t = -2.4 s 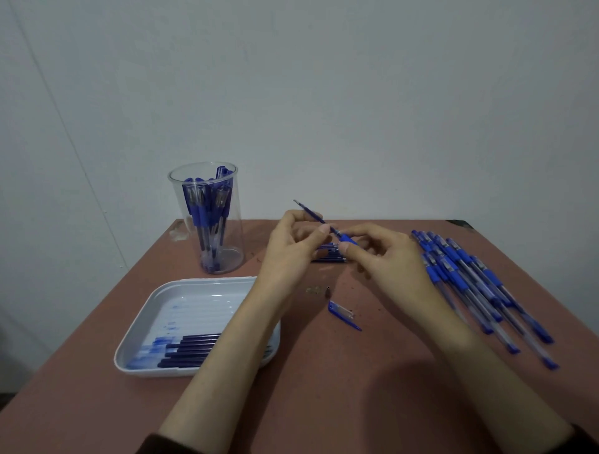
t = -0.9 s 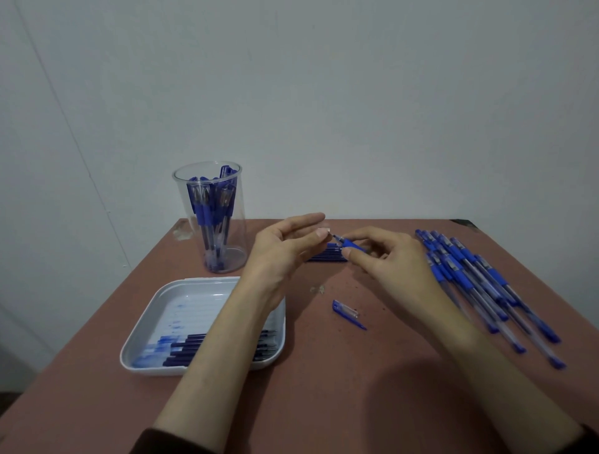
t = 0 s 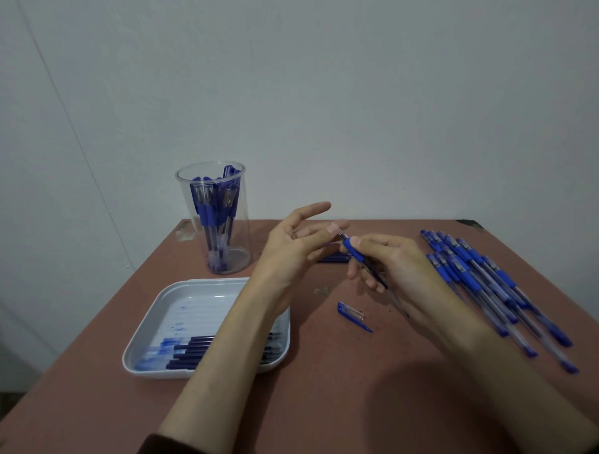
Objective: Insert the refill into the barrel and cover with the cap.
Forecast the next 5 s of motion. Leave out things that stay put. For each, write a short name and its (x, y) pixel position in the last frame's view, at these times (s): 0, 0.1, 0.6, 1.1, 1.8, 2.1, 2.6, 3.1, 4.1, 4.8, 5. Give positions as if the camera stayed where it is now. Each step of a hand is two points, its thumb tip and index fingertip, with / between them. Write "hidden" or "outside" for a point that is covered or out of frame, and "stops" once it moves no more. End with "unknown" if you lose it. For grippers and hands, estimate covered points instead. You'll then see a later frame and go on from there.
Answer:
blue-grip pen barrel: (371, 270) (370, 270) (371, 270) (372, 266) (383, 265) (395, 263) (387, 250) (377, 256) (263, 114) (201, 201) (200, 215)
clear pen cap with blue clip: (354, 315) (354, 315) (354, 315) (354, 315) (354, 315) (357, 318) (326, 248) (331, 254) (251, 50) (191, 159) hidden
left hand: (339, 230)/(336, 205) (343, 228)/(336, 204) (343, 231)/(346, 236) (342, 228)/(348, 232) (357, 253)/(351, 238) (360, 317)/(357, 310) (330, 250)/(330, 238) (344, 258)/(344, 247) (232, 196)/(153, 141) (232, 212)/(163, 159) (231, 212)/(164, 158)
right hand: (349, 239)/(338, 253) (347, 239)/(339, 254) (346, 240)/(342, 251) (347, 238)/(344, 242) (365, 231)/(353, 240) (376, 227)/(368, 235) (359, 248)/(353, 244) (350, 256)/(348, 250) (257, 92)/(256, 75) (182, 157)/(209, 179) (174, 166)/(210, 195)

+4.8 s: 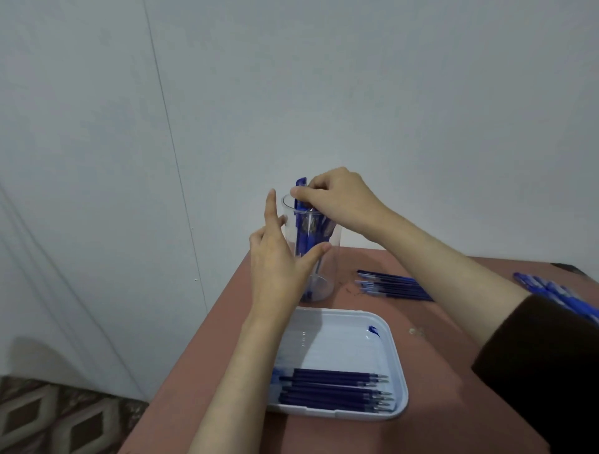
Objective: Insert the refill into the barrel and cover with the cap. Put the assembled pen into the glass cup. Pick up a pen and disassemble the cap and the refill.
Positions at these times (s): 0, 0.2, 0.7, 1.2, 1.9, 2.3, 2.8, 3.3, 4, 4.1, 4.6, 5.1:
blue-grip pen barrel: (302, 229) (301, 243) hidden hidden hidden hidden hidden hidden hidden hidden hidden hidden
blue-grip pen barrel: hidden hidden hidden (582, 356) (560, 350) (478, 298) (497, 302) (499, 298) (481, 319) (477, 319) (478, 313) (474, 300)
clear pen cap with blue clip: hidden hidden hidden (550, 317) (510, 308) (428, 276) (434, 281) (458, 358) stops
silver pen tip cone: hidden hidden hidden hidden hidden hidden hidden (453, 273) (442, 270) (434, 269) (437, 263) (415, 261)
left hand: (332, 242)/(272, 188) (331, 242)/(272, 187) (326, 233)/(295, 189) (480, 287)/(477, 263) (451, 279)/(446, 252) (425, 270)/(424, 255) (432, 277)/(434, 272) (466, 353)/(448, 343) (453, 267)/(457, 270) (456, 266)/(441, 268) (444, 272)/(433, 241) (429, 260)/(424, 247)
right hand: (292, 187)/(309, 208) (285, 196)/(310, 223) (346, 190)/(338, 187) (557, 308)/(554, 307) (508, 303)/(546, 323) (439, 283)/(433, 287) (448, 284)/(435, 272) (470, 291)/(467, 288) (448, 284)/(433, 301) (443, 285)/(428, 302) (449, 282)/(441, 293) (436, 289)/(434, 282)

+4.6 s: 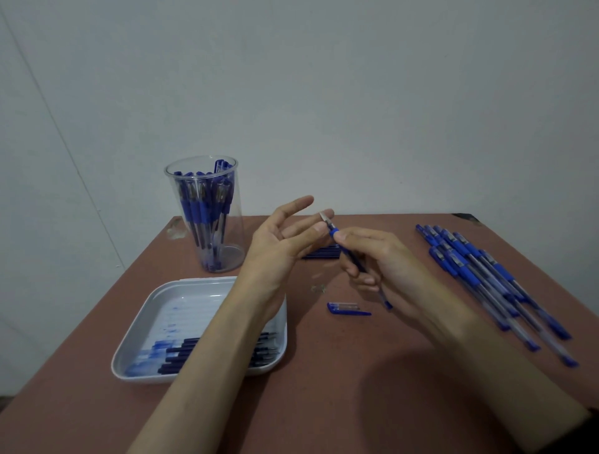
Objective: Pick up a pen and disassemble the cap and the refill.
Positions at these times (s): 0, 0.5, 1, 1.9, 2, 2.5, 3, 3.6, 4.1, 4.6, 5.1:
blue-grip pen barrel: (357, 262) (357, 251) (373, 241) (359, 250) (359, 250) (362, 252) (390, 240) (381, 242) (367, 250) (336, 277) (340, 272)
silver pen tip cone: (326, 219) (306, 220) (298, 222) (317, 282) stops
blue ink refill: hidden (320, 230) (339, 220) (323, 233) (322, 232) (302, 223) (325, 162) (322, 236) (313, 238) hidden hidden
left hand: (325, 226)/(319, 198) (313, 216)/(309, 204) (307, 222)/(304, 211) (332, 233)/(335, 231) (330, 232)/(334, 231) (315, 230)/(315, 216) (310, 171)/(328, 147) (309, 232)/(319, 232) (305, 229)/(316, 226) (234, 340)/(239, 335) (233, 336)/(235, 331)
right hand: (333, 236)/(323, 247) (325, 244)/(323, 238) (343, 235)/(342, 229) (330, 247)/(326, 240) (329, 248)/(325, 240) (335, 252)/(330, 242) (359, 232)/(362, 231) (355, 237)/(354, 235) (340, 247)/(339, 248) (311, 276)/(306, 273) (314, 274)/(309, 271)

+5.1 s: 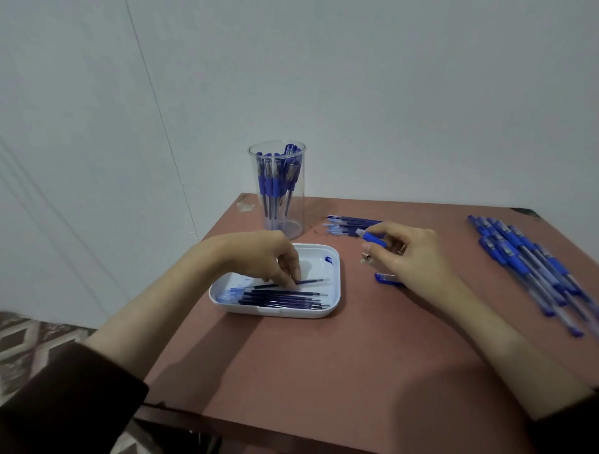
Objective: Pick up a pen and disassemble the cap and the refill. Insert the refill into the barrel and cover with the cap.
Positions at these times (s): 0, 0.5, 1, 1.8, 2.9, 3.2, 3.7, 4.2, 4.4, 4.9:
blue-grip pen barrel: (389, 246) (418, 231) (422, 231) (422, 233) (424, 230) (417, 233) (426, 241) (426, 239) (419, 232) (407, 233)
silver pen tip cone: (366, 256) (366, 256) (366, 256) (366, 256) (366, 256) (366, 256) (366, 256) (370, 241) (372, 234) (377, 215)
blue ink refill: (284, 284) (344, 193) (346, 189) (350, 194) (350, 192) (358, 198) (408, 181) (421, 226) (393, 207) hidden
left hand: (295, 288)/(297, 283) (336, 181)/(337, 181) (358, 190)/(339, 176) (363, 197)/(344, 180) (364, 195)/(344, 182) (373, 204)/(358, 191) (353, 242)/(373, 235) (370, 236)/(372, 233) (374, 211)/(368, 206) (380, 206)/(378, 203)
right hand: (366, 246)/(362, 243) (394, 223)/(388, 218) (395, 223)/(388, 218) (392, 227)/(390, 219) (395, 226)/(393, 218) (392, 227)/(392, 221) (417, 204)/(402, 208) (412, 204)/(399, 209) (402, 214)/(394, 213) (388, 225)/(383, 224)

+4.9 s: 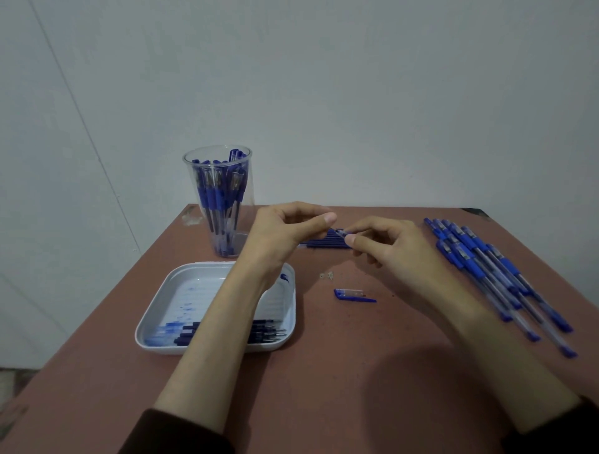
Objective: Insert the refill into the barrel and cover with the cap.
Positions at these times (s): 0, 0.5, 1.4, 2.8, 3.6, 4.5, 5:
blue-grip pen barrel: (365, 244) (369, 241) (366, 239) (367, 255) (385, 233) (377, 238) (357, 238)
clear pen cap with blue clip: (354, 295) (354, 295) (354, 295) (354, 295) (324, 233) (331, 235) (322, 219)
silver pen tip cone: (332, 227) (336, 228) (337, 219) (342, 209) (343, 225) hidden hidden
left hand: (334, 217)/(333, 214) (337, 225)/(331, 216) (343, 218)/(338, 199) (343, 199)/(351, 204) (336, 239)/(331, 228) (346, 243)/(343, 229) (334, 212)/(323, 182)
right hand: (345, 237)/(339, 236) (349, 234)/(344, 232) (345, 229)/(344, 226) (348, 219)/(340, 231) (358, 230)/(352, 227) (354, 236)/(346, 233) (342, 234)/(327, 217)

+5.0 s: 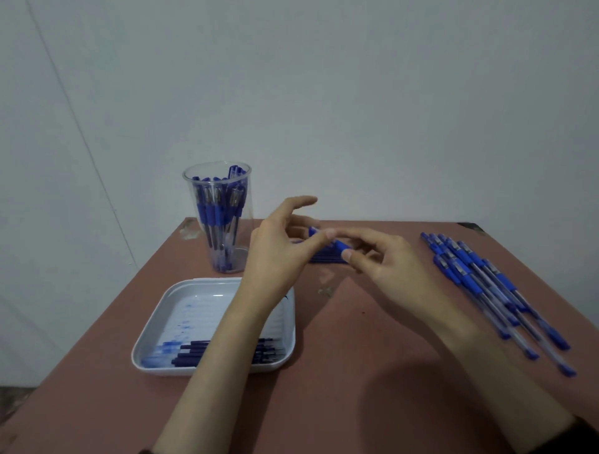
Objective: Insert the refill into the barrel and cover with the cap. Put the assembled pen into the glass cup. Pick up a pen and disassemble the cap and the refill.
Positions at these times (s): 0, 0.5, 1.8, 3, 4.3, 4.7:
blue-grip pen barrel: (356, 255) (228, 89) hidden hidden hidden hidden
clear pen cap with blue clip: (321, 236) (223, 19) hidden hidden hidden hidden
blue-grip pen barrel: (472, 298) hidden hidden (476, 300) (394, 265) (396, 259)
clear pen cap with blue clip: (443, 264) hidden hidden (449, 268) (328, 246) (350, 308)
left hand: (332, 229)/(322, 199) (240, 216)/(166, 167) (236, 205)/(219, 164) (372, 249)/(380, 221) (331, 238)/(330, 239) (352, 293)/(343, 292)
right hand: (340, 250)/(326, 234) (224, 79)/(225, 53) (291, 182)/(287, 179) (455, 260)/(479, 269) (344, 255)/(348, 245) (367, 250)/(366, 245)

